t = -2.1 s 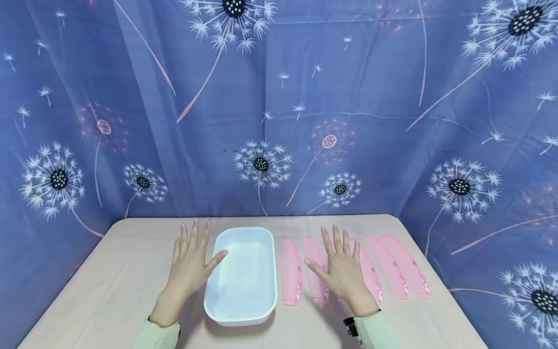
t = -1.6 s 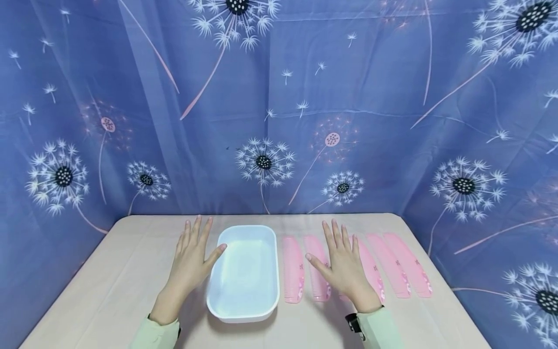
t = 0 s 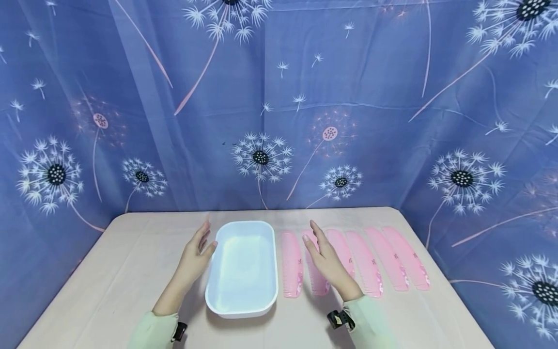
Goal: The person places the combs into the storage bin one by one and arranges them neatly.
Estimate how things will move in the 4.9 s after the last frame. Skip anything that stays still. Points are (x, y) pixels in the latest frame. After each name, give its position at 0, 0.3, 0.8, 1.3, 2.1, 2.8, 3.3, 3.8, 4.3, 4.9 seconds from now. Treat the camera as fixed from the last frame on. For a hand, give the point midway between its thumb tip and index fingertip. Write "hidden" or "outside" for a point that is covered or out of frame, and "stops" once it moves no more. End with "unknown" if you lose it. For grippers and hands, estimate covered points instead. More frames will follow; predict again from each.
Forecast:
left hand: (215, 232) (213, 239) (217, 247) (217, 248) unknown
right hand: (311, 228) (307, 230) (305, 232) (305, 231) (301, 241) (298, 252) stops

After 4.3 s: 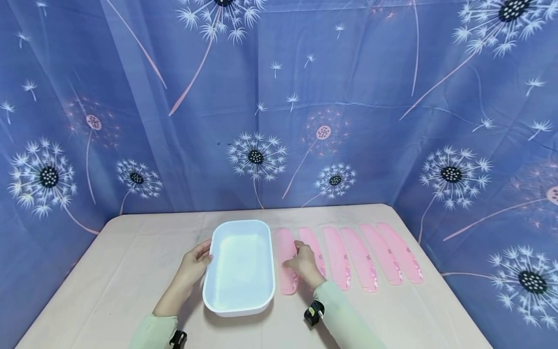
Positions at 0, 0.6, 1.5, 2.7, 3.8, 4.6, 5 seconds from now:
pink plastic comb: (285, 261) (284, 262) (288, 248) (262, 247) (235, 258) (228, 267) (228, 270)
right hand: (294, 253) (295, 251) (300, 237) (274, 236) (246, 248) (239, 257) (239, 260)

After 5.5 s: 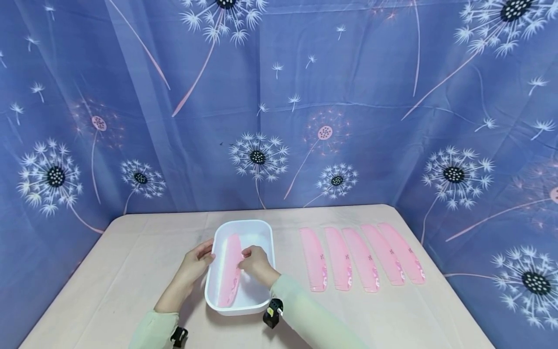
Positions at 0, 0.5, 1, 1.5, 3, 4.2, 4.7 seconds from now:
right hand: (243, 261) (241, 250) (254, 231) (285, 221) (320, 245) (318, 250) (318, 250)

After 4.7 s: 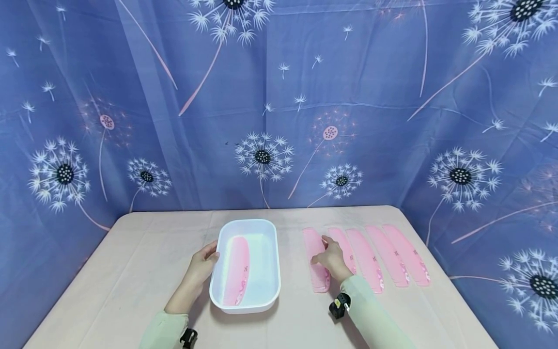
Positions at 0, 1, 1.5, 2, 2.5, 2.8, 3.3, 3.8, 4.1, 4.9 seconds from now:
pink plastic comb: (315, 260) (313, 260) (310, 259) (306, 254) (303, 250) (299, 248) (289, 249) (276, 251) (270, 252) (251, 255)
right hand: (322, 250) (323, 249) (321, 247) (317, 242) (315, 238) (310, 236) (300, 237) (287, 239) (280, 240) (262, 243)

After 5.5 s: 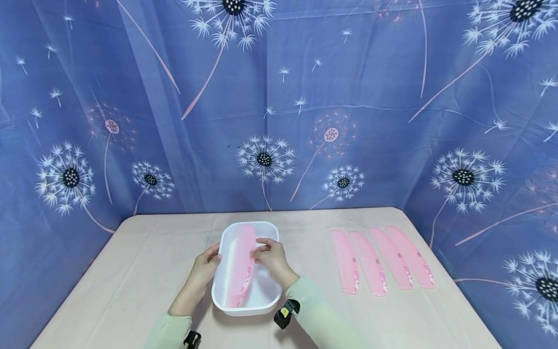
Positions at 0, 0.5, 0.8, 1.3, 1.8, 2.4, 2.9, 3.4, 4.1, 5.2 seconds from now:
pink plastic comb: (245, 261) (241, 266) (240, 269) stops
right hand: (256, 248) (252, 253) (251, 256) (253, 258) (252, 252) (266, 233) (301, 229) (333, 231) (354, 240) (348, 254)

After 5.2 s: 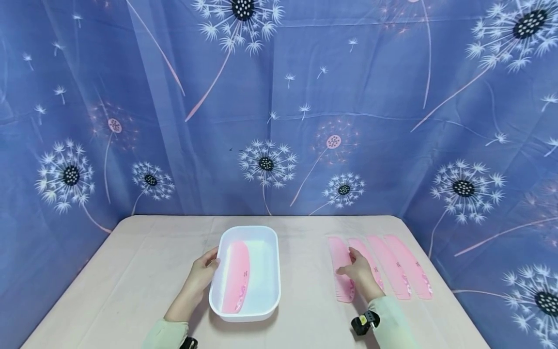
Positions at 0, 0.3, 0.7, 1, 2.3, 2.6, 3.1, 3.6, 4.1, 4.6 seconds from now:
pink plastic comb: (342, 268) (341, 267) (341, 267) (341, 268) (334, 265) (330, 264) (325, 260) (320, 258) (309, 255) (295, 257)
right hand: (347, 260) (347, 262) (348, 262) (348, 263) (347, 255) (343, 253) (337, 249) (332, 247) (320, 245) (306, 244)

